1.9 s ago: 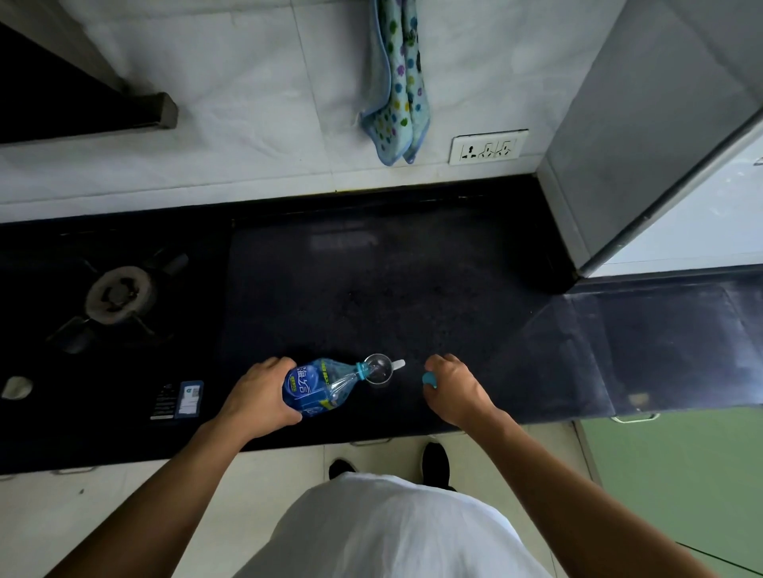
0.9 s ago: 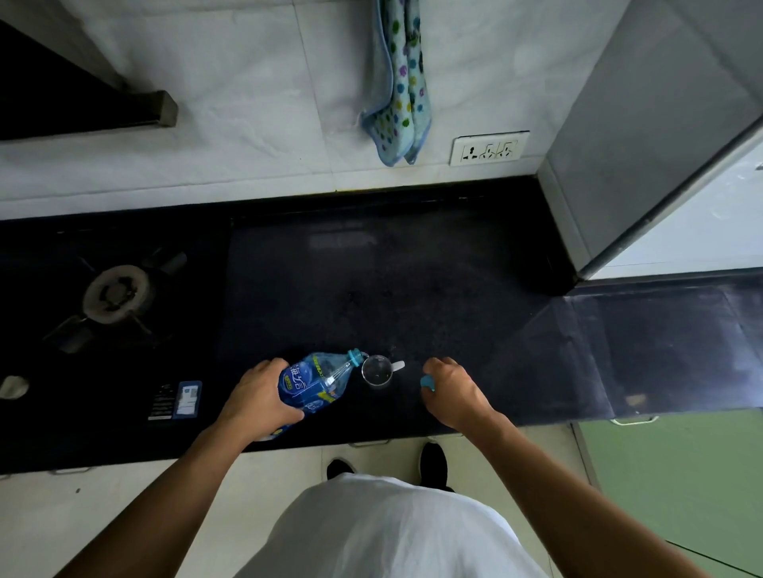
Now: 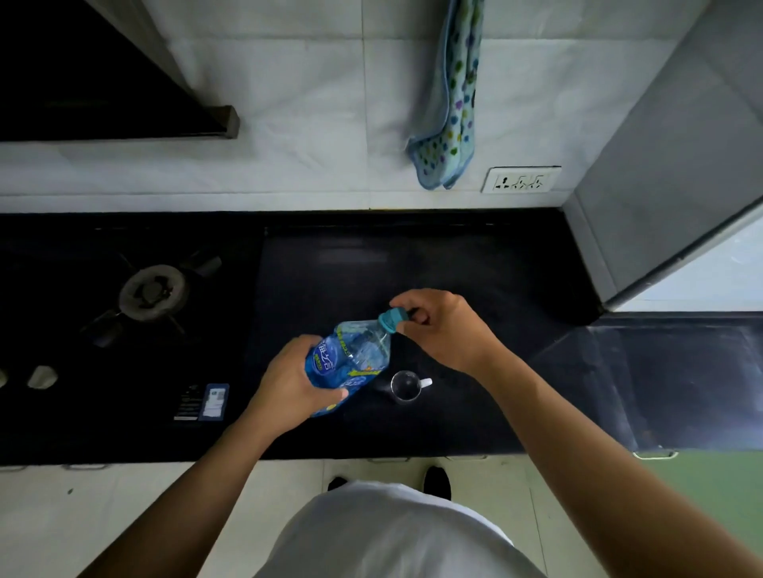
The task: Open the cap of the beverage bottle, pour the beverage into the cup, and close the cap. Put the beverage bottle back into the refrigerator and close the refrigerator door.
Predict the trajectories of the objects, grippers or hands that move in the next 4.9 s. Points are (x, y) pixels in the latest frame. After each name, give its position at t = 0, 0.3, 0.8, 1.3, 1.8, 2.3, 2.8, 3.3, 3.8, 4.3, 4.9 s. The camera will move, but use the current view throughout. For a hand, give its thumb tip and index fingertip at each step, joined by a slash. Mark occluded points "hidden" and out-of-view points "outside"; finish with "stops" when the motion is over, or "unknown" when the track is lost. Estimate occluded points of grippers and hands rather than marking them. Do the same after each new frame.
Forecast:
blue plastic beverage bottle: (343, 361) (340, 351) (338, 346) (342, 346) (353, 357) (366, 364) (403, 368) (420, 380) (306, 426) outside hidden
light blue bottle cap: (395, 317) (391, 309) (383, 307) (395, 303) (409, 319) (432, 319) (456, 320) (482, 321) (293, 330) outside hidden
left hand: (343, 397)/(330, 350) (339, 388)/(326, 339) (336, 383)/(325, 333) (339, 382)/(331, 331) (347, 392)/(340, 343) (362, 402)/(357, 351) (400, 407)/(392, 354) (423, 418)/(408, 368) (323, 460)/(278, 413) outside unknown
right hand: (403, 320)/(393, 305) (397, 317)/(384, 298) (378, 290)/(389, 294) (391, 306)/(401, 308) (408, 299)/(429, 321) (414, 303)/(439, 343) (453, 299)/(482, 335) (459, 303)/(495, 337) (348, 431)/(331, 387) outside unknown

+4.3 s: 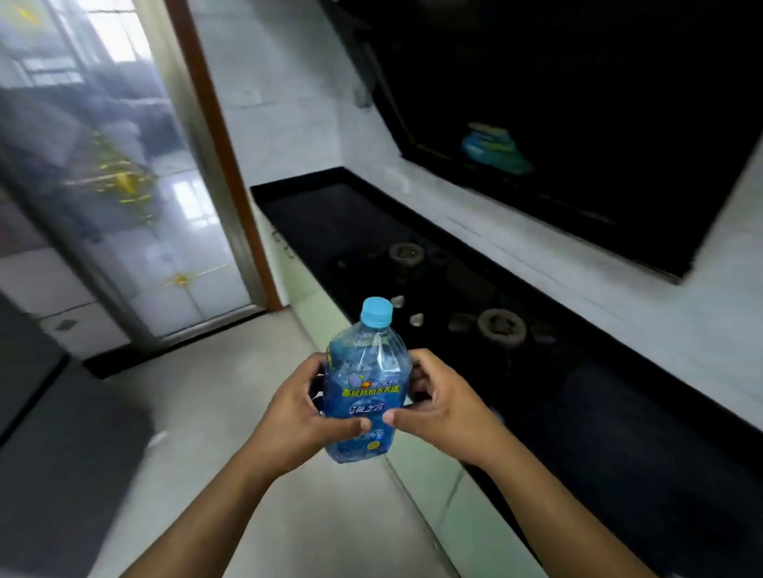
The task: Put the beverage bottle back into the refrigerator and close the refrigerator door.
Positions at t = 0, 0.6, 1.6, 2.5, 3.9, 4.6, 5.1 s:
blue plastic beverage bottle: (366, 390) (12, 328) outside outside outside outside outside
light blue bottle cap: (377, 311) outside outside outside outside outside outside
dark grey refrigerator door: (24, 364) (24, 364) (24, 364) outside outside outside outside
left hand: (365, 426)/(351, 366) (32, 353)/outside outside outside outside outside outside
right hand: (387, 416)/(391, 374) (38, 337)/(38, 303) outside outside outside outside outside

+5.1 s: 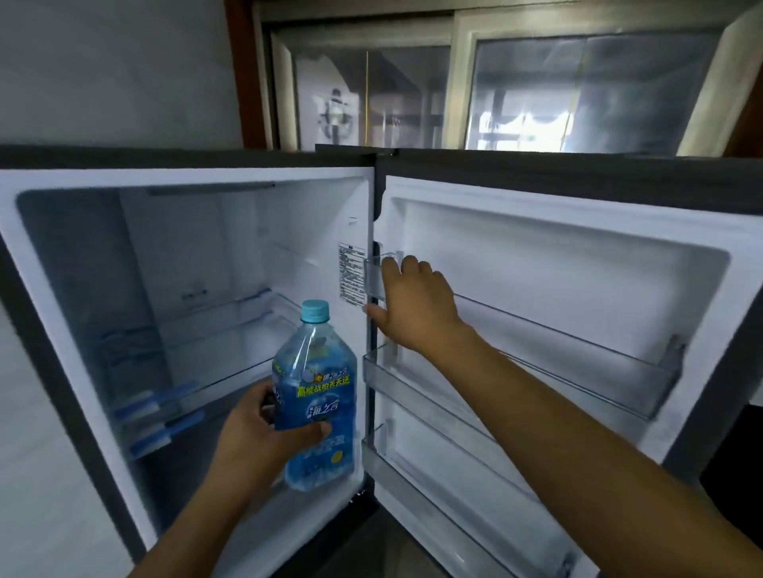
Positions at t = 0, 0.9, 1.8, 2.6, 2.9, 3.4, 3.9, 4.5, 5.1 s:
blue plastic beverage bottle: (316, 402) (277, 299) (278, 287) (278, 288) (278, 288) (278, 288) (278, 288) hidden hidden
light blue bottle cap: (315, 311) (275, 249) (273, 243) (272, 243) (272, 243) (272, 243) (272, 243) hidden hidden
dark grey refrigerator door: (542, 369) (481, 297) (474, 284) (536, 318) (561, 334) (625, 370) (480, 489) (243, 408) (282, 348)
left hand: (322, 437)/(298, 396) (289, 312)/(267, 301) (288, 299)/(263, 287) (535, 293)/(519, 260) (605, 332)/(591, 289) (595, 359)/(561, 321) (389, 468)/(350, 336) (123, 422)/outside (99, 384)/(12, 301)
right hand: (367, 305)/(391, 263) (380, 276)/(406, 269) (407, 272)/(409, 272) (682, 282)/(732, 267) (684, 282)/(725, 248) (717, 383)/outside (467, 551)/(509, 468) (112, 476)/(121, 356) (190, 409)/(171, 326)

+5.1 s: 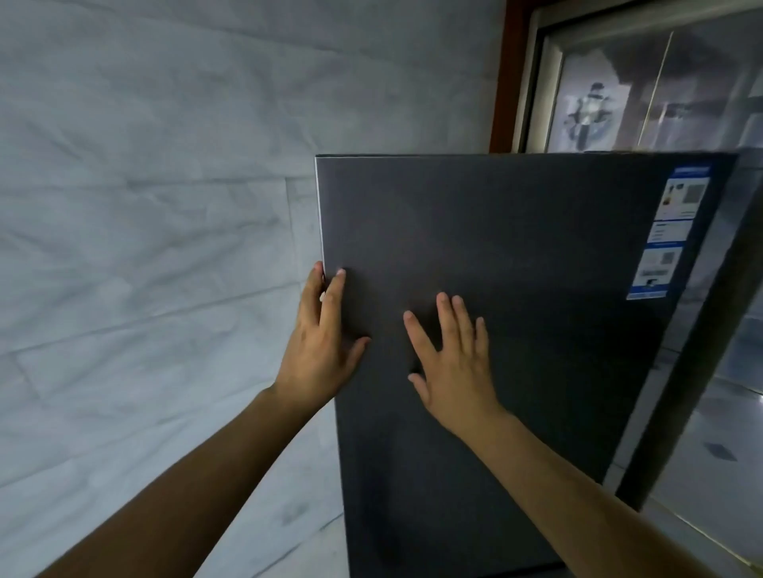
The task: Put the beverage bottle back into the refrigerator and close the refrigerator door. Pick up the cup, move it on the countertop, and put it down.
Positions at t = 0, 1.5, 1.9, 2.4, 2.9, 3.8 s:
dark grey refrigerator door: (501, 358) outside hidden hidden hidden hidden

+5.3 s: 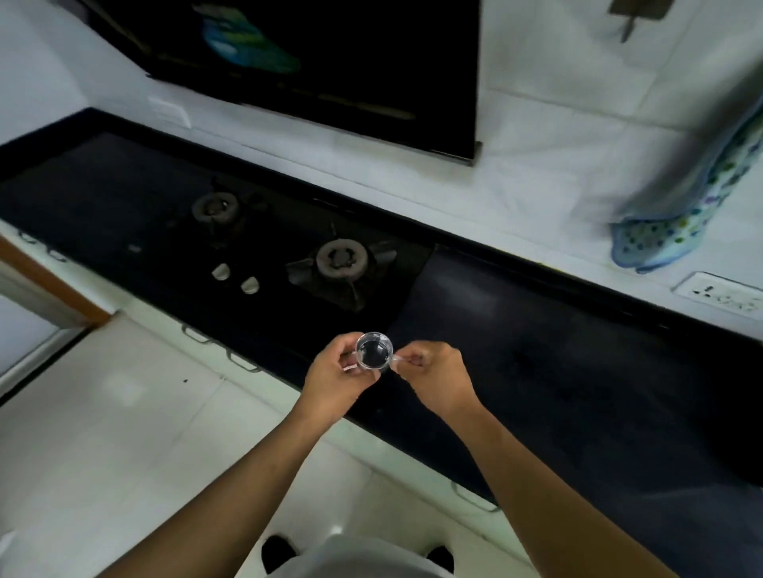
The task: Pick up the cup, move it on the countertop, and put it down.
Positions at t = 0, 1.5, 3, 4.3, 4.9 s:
small clear cup with handle: (373, 352) outside outside (17, 164) (3, 160)
left hand: (384, 371)/(373, 340) (3, 234)/outside (12, 167)/(8, 164) (31, 180)/(36, 174) (33, 175)/(44, 166)
right hand: (395, 362)/(395, 366) (14, 234)/(12, 231) (20, 173)/(25, 173) (48, 186)/(54, 183) (42, 182)/(64, 181)

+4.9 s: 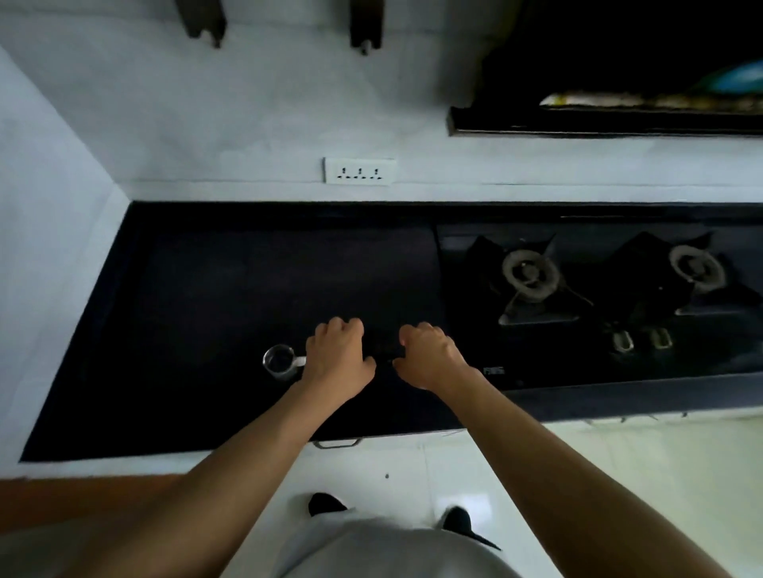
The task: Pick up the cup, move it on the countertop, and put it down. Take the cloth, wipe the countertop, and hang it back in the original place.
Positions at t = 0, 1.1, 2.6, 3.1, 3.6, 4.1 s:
left hand: (372, 356)/(359, 334) outside outside outside outside outside
right hand: (395, 358)/(404, 340) outside outside outside outside outside

